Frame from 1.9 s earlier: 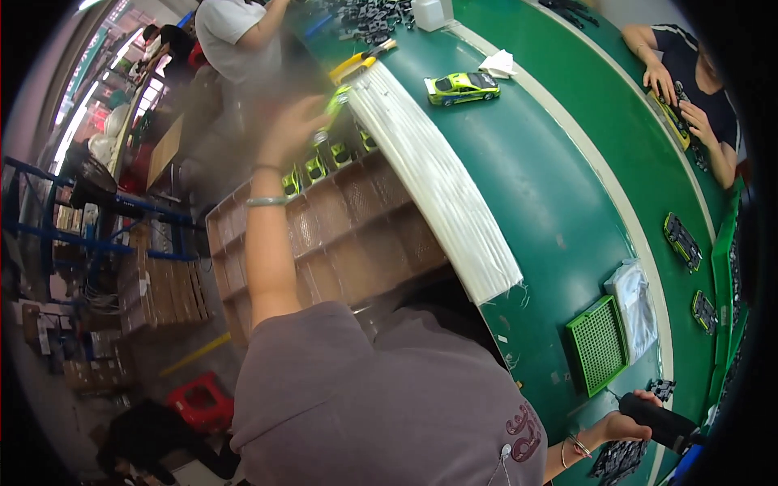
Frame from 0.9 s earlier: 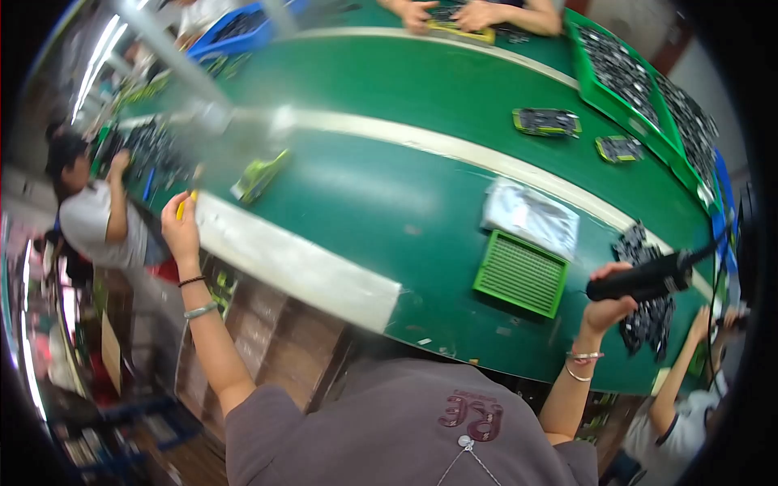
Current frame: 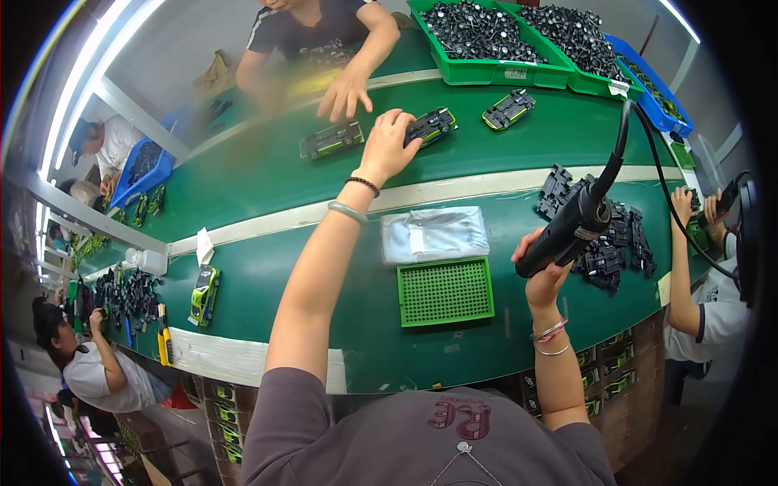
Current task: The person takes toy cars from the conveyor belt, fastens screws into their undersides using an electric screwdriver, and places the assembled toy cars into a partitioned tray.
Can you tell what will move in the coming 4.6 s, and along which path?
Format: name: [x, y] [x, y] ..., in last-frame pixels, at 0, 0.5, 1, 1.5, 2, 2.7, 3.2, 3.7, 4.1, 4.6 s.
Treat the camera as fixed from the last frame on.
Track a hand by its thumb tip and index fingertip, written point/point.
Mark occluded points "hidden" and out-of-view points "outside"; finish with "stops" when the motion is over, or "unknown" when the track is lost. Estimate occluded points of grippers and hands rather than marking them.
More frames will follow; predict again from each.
black electric screwdriver: [564, 233] [563, 232] [570, 229] [573, 233] [548, 237] [580, 202] [529, 160] [501, 155] [556, 221] [544, 233]
lime green toy car: [428, 128] [433, 139] [433, 230] stops
left hand: [417, 142]/[412, 120] [421, 158]/[422, 136] [414, 254]/[437, 227] [424, 251]/[440, 228] stops
right hand: [559, 272]/[530, 239] [559, 270]/[525, 237] [570, 275]/[529, 237] [584, 300]/[511, 236] [551, 290]/[492, 241] [592, 265]/[511, 201] [543, 207]/[482, 177] [514, 171]/[468, 182] [572, 274]/[495, 225] [551, 284]/[489, 238]

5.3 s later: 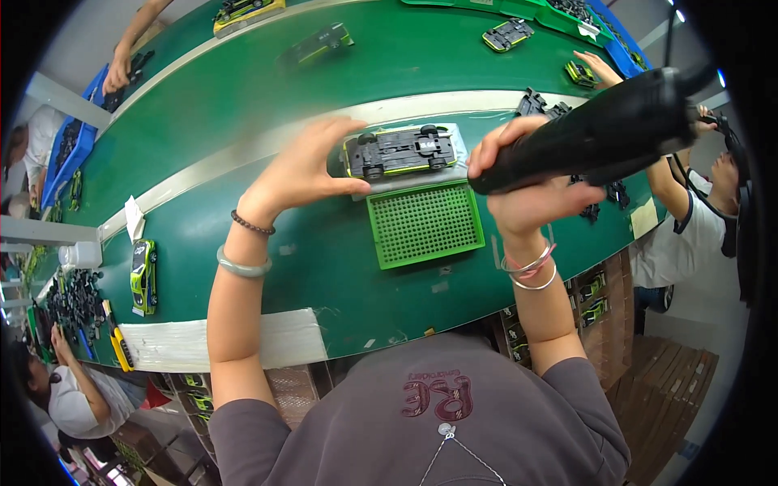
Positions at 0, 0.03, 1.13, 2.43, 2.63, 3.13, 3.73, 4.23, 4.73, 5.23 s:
black electric screwdriver: [583, 134] [589, 127] [346, 49] [569, 159] [567, 162] [553, 156] [556, 134] [569, 143] [556, 155] [555, 158]
lime green toy car: [399, 152] [399, 152] [404, 154] [364, 69] [423, 62] [184, 145] [200, 437] [233, 473] [219, 471] hidden
lime green toy car: hidden hidden hidden hidden hidden [243, 72] [243, 72] [243, 72] [243, 72] [267, 64]
left hand: [367, 180]/[366, 124] [362, 185]/[362, 129] [363, 188]/[355, 141] [371, 44]/[367, 33] [421, 68]/[428, 53] [186, 166]/[181, 145] [207, 435]/[199, 441] [211, 463]/[212, 467] [131, 237]/[122, 231] [268, 78]/[262, 58]
right hand: [597, 204]/[489, 138] [610, 200]/[493, 127] [357, 87]/[334, 116] [588, 204]/[528, 159] [583, 208]/[524, 160] [571, 196]/[519, 152] [576, 156]/[524, 126] [594, 155]/[539, 131] [575, 193]/[522, 147] [570, 204]/[517, 159]

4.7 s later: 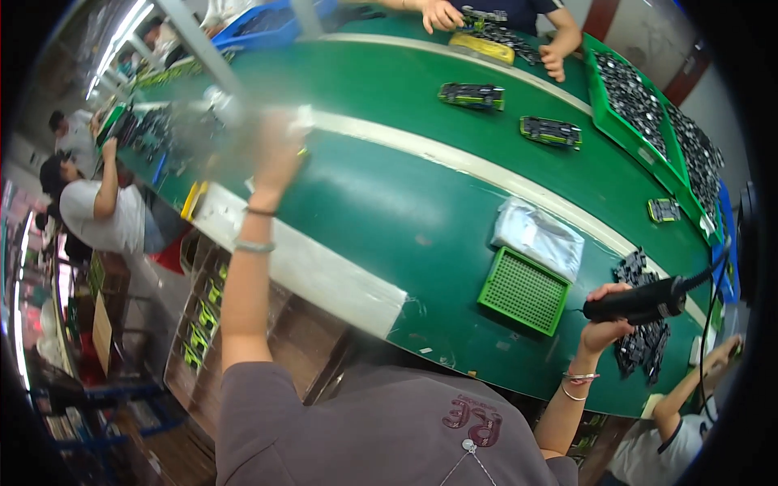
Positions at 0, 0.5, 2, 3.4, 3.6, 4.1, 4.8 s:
black electric screwdriver: [635, 301] [632, 303] [639, 298] [645, 304] [657, 315] [642, 307] [650, 297]
lime green toy car: [472, 96] [479, 100] [554, 239] [549, 239] stops
left hand: [293, 133]/[289, 122] [470, 110]/[476, 91] [533, 256]/[560, 244] [525, 251]/[545, 234] stops
right hand: [632, 334]/[615, 284] [625, 338]/[607, 290] [626, 329]/[601, 289] [633, 344]/[607, 287] [645, 358]/[616, 289] [630, 352]/[600, 284] [637, 345]/[604, 276]

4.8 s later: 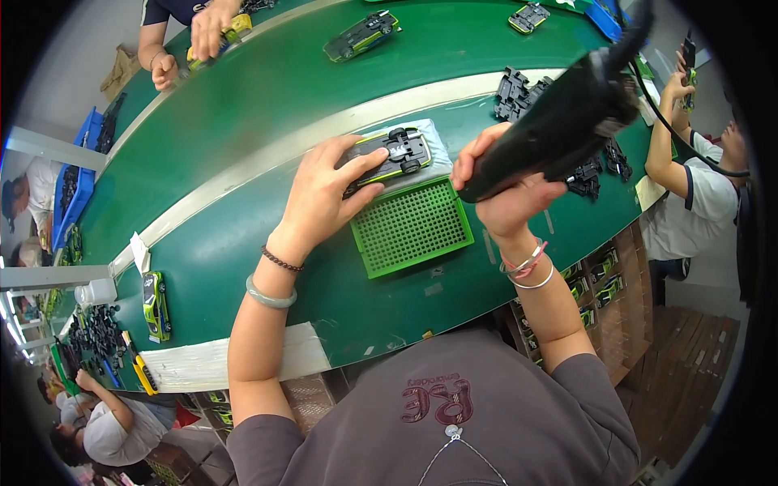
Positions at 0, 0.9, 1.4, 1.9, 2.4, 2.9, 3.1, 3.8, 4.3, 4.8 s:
black electric screwdriver: [553, 128] [450, 42] [490, 54] [550, 140] [539, 143] [564, 102] [412, 35] [295, 74] [281, 83] [284, 85]
lime green toy car: [385, 159] [385, 158] [385, 158] [386, 156] [387, 155] [374, 158] [363, 164] [381, 158] stops
right hand: [577, 200]/[478, 143] [473, 63]/[412, 85] [533, 107]/[428, 88] [576, 200]/[479, 153] [551, 208]/[467, 156] [607, 182]/[468, 110] [475, 107]/[336, 96] [303, 122]/[293, 136] [307, 129]/[291, 139] [307, 119]/[291, 137]

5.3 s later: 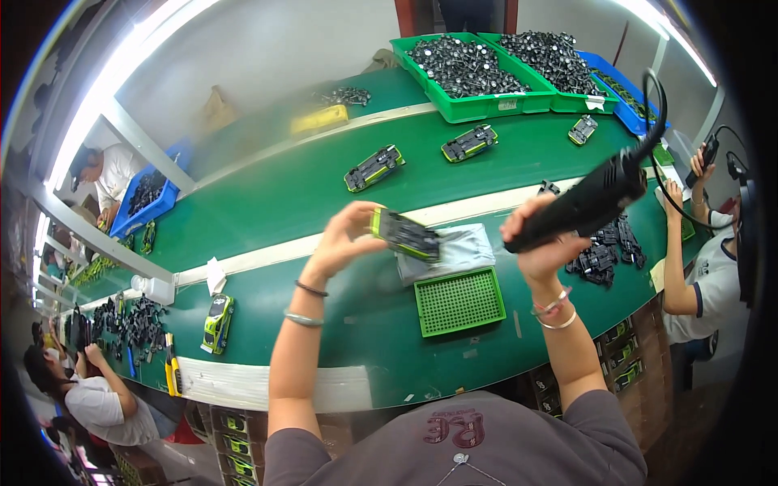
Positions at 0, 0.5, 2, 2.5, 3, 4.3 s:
black electric screwdriver: [576, 205] [566, 241] [571, 239] [573, 237] [574, 237] [566, 217]
lime green toy car: [405, 234] [277, 218] [307, 212] [285, 219] [380, 194] [187, 443]
left hand: [386, 244]/[385, 210] [281, 229]/[283, 208] [268, 202]/[266, 199] [272, 205]/[265, 208] [368, 172]/[361, 168] [195, 460]/[183, 464]
right hand: [592, 241]/[527, 212] [574, 272]/[539, 247] [579, 270]/[542, 243] [583, 267]/[544, 242] [586, 267]/[545, 242] [573, 231]/[536, 216]

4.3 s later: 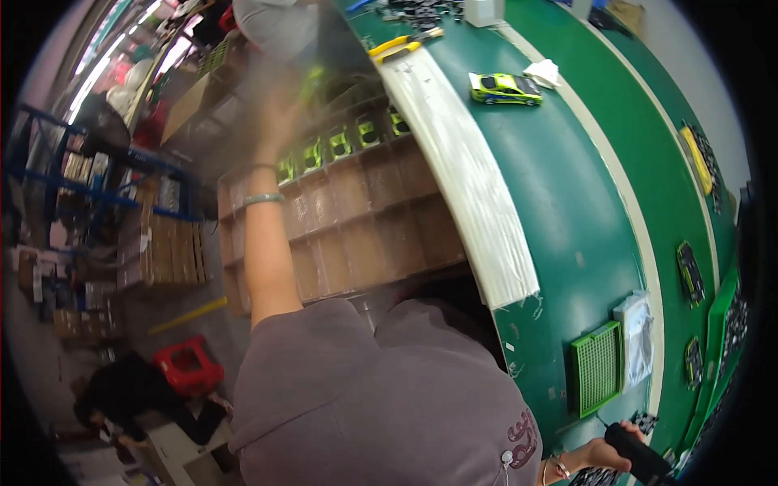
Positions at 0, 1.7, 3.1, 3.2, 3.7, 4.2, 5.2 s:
black electric screwdriver: [637, 453] [629, 458] [632, 482] [644, 467] [653, 439] [652, 438] [634, 485]
lime green toy car: [689, 272] [688, 286] [639, 347] [638, 349] [639, 350] [641, 350] [650, 347]
left hand: [295, 104]/[280, 93] [679, 285]/[691, 281] [622, 338]/[645, 345] [621, 339]/[644, 346] [621, 341]/[644, 348] [622, 342]/[645, 348] [618, 379]/[625, 376]
right hand: [629, 464]/[640, 422] [609, 475]/[624, 431] outside/[638, 440] outside/[644, 424] [628, 463]/[646, 396] [627, 458]/[645, 392] outside/[658, 433]

